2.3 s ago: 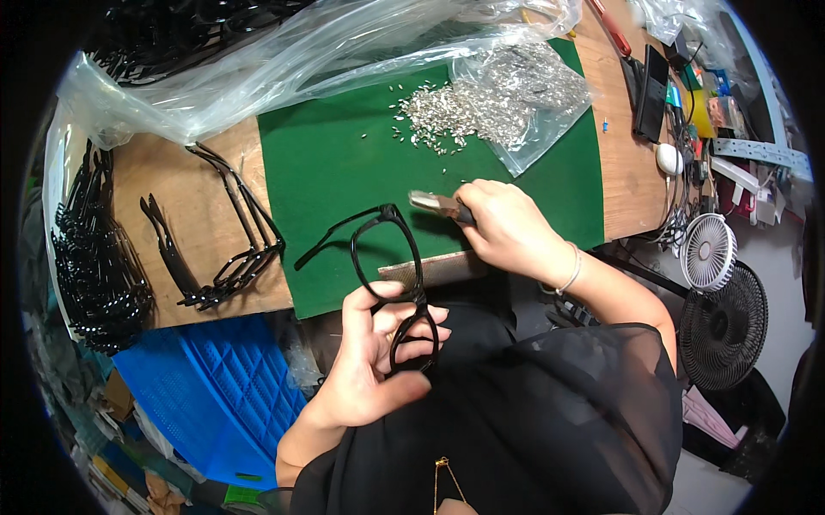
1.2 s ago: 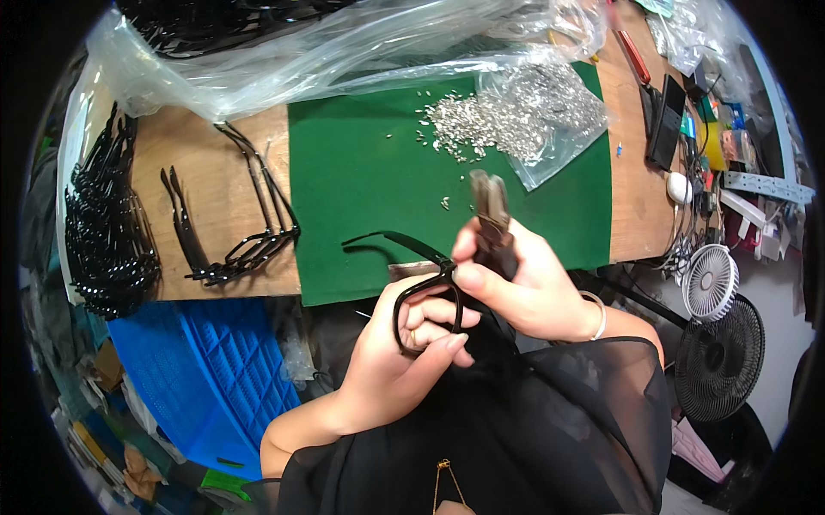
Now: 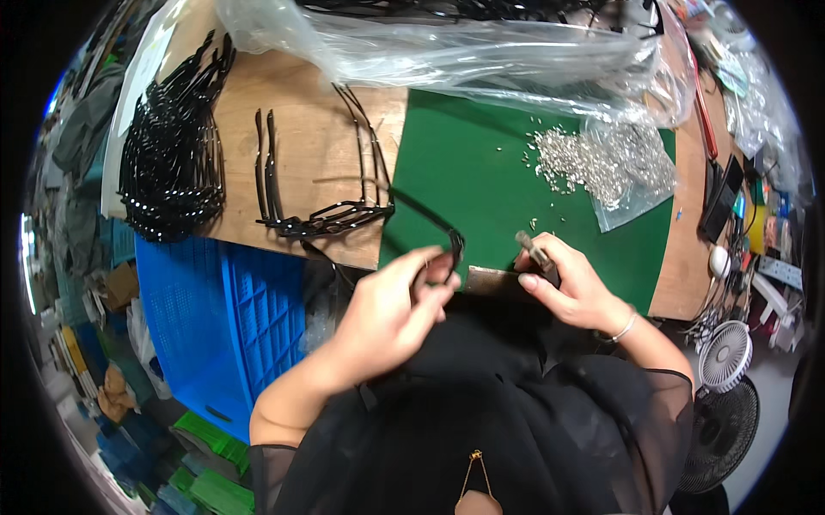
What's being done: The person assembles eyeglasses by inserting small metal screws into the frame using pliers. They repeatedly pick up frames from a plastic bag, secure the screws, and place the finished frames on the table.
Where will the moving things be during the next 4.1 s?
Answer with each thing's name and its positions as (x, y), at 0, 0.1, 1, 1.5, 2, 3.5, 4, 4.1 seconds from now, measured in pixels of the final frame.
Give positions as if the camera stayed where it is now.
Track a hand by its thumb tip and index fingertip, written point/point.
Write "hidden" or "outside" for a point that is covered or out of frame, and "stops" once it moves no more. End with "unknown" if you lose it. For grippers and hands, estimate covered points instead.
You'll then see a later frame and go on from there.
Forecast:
metal pliers with dark handles: (539, 257) (542, 248) (562, 281) (549, 266) (569, 210) (584, 246) (584, 252) (583, 253)
black eyeglass frame: (419, 255) (381, 211) hidden hidden hidden hidden hidden hidden
black eyeglass frame: hidden hidden hidden (446, 33) (514, 220) (507, 189) stops
left hand: (439, 299)/(440, 263) (401, 247)/(401, 212) outside (336, 42)/(375, 74) (513, 321)/(475, 222) (536, 289)/(495, 206) (538, 289)/(487, 200) (536, 286)/(487, 203)
right hand: (524, 295)/(529, 272) (530, 277)/(531, 258) (532, 281)/(536, 272) (552, 278)/(552, 261) (570, 229)/(576, 218) (546, 277)/(544, 273) (552, 280)/(539, 270) (550, 279)/(538, 269)

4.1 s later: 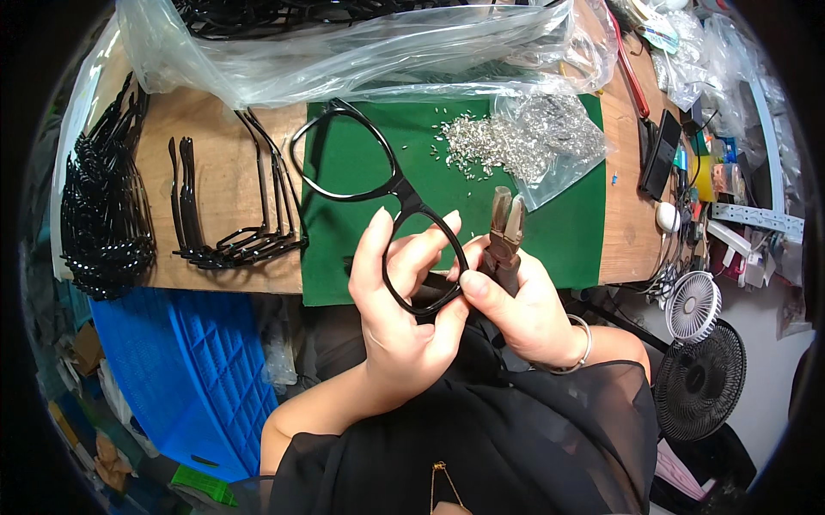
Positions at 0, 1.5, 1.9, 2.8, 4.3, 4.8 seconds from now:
metal pliers with dark handles: (503, 243) (485, 255) (470, 220) (501, 237) (463, 268) (467, 259)
black eyeglass frame: (404, 192) (440, 205) (431, 296) (449, 290) (296, 234) (233, 258)
left hand: (461, 286)/(380, 211) (455, 316)/(419, 203) (430, 373)/(410, 275) (461, 329)/(449, 280) (333, 266)/(328, 237) (242, 269)/(231, 235)
right hand: (469, 278)/(457, 268) (485, 279)/(489, 260) (480, 237)/(487, 227) (464, 272)/(470, 265) (460, 287)/(465, 265) (459, 277)/(462, 256)

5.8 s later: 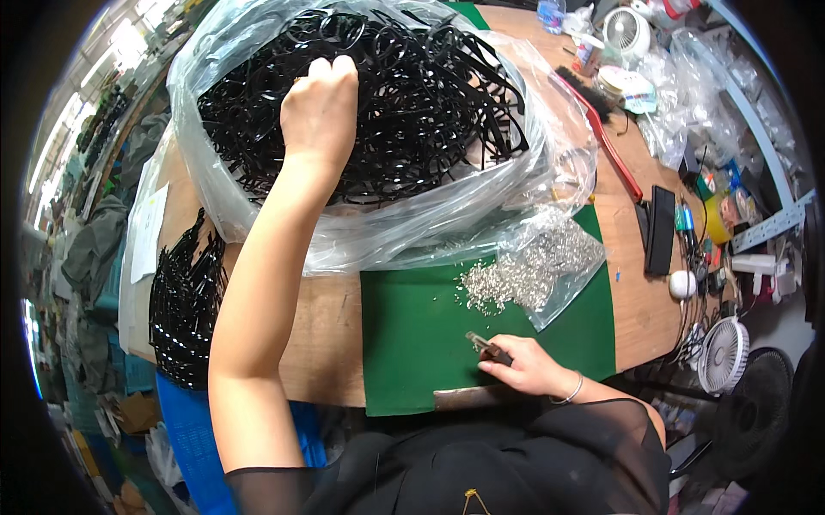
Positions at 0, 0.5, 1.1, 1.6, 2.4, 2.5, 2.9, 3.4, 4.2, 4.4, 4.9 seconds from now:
metal pliers with dark handles: (491, 349) (488, 350) (493, 359) (489, 321) (504, 344) (499, 346) (489, 361) (487, 400) (499, 367) (498, 373) (485, 336)
black eyeglass frame: hidden (342, 55) (342, 333) (416, 355) (430, 336) (435, 332) (443, 331) (433, 335) (439, 330) (435, 359) (450, 405)
left hand: (339, 75)/(332, 72) (269, 44)/(305, 56) (372, 420)/(310, 337) (453, 426)/(383, 354) (481, 390)/(416, 346) (479, 389)/(419, 345) (475, 399)/(422, 339) (464, 407)/(412, 338) (462, 395)/(425, 332) (460, 421)/(425, 361) (454, 436)/(450, 400)
right hand: (484, 366)/(488, 356) (490, 365)/(493, 354) (510, 365)/(505, 334) (496, 331)/(500, 319) (476, 377)/(480, 370) (474, 379)/(476, 372) (467, 394)/(469, 385) (487, 420)/(492, 405) (504, 382)/(502, 349) (510, 381)/(508, 346) (501, 345)/(504, 336)

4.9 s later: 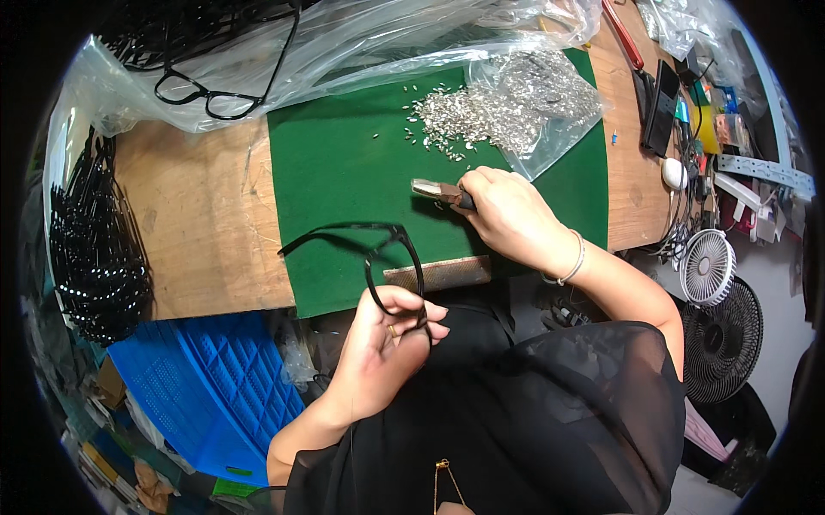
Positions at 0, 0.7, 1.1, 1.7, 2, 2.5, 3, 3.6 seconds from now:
metal pliers with dark handles: (447, 194) (471, 215) (474, 223) (506, 144) (470, 148) (460, 148) (488, 220) (509, 251)
black eyeglass frame: (410, 299) (431, 278) (431, 284) (396, 259) (398, 267) (412, 266) (431, 277) (395, 300)
left hand: (421, 344)/(409, 291) (455, 314)/(427, 263) (461, 326)/(430, 267) (420, 285)/(401, 242) (422, 297)/(400, 251) (434, 298)/(406, 246) (455, 311)/(427, 260) (428, 354)/(411, 291)
right hand: (470, 207)/(473, 194) (439, 249)/(441, 249) (446, 253)/(438, 260) (492, 164)/(498, 153) (474, 171)/(488, 162) (473, 166)/(484, 162) (436, 249)/(444, 244) (462, 285)/(458, 254)

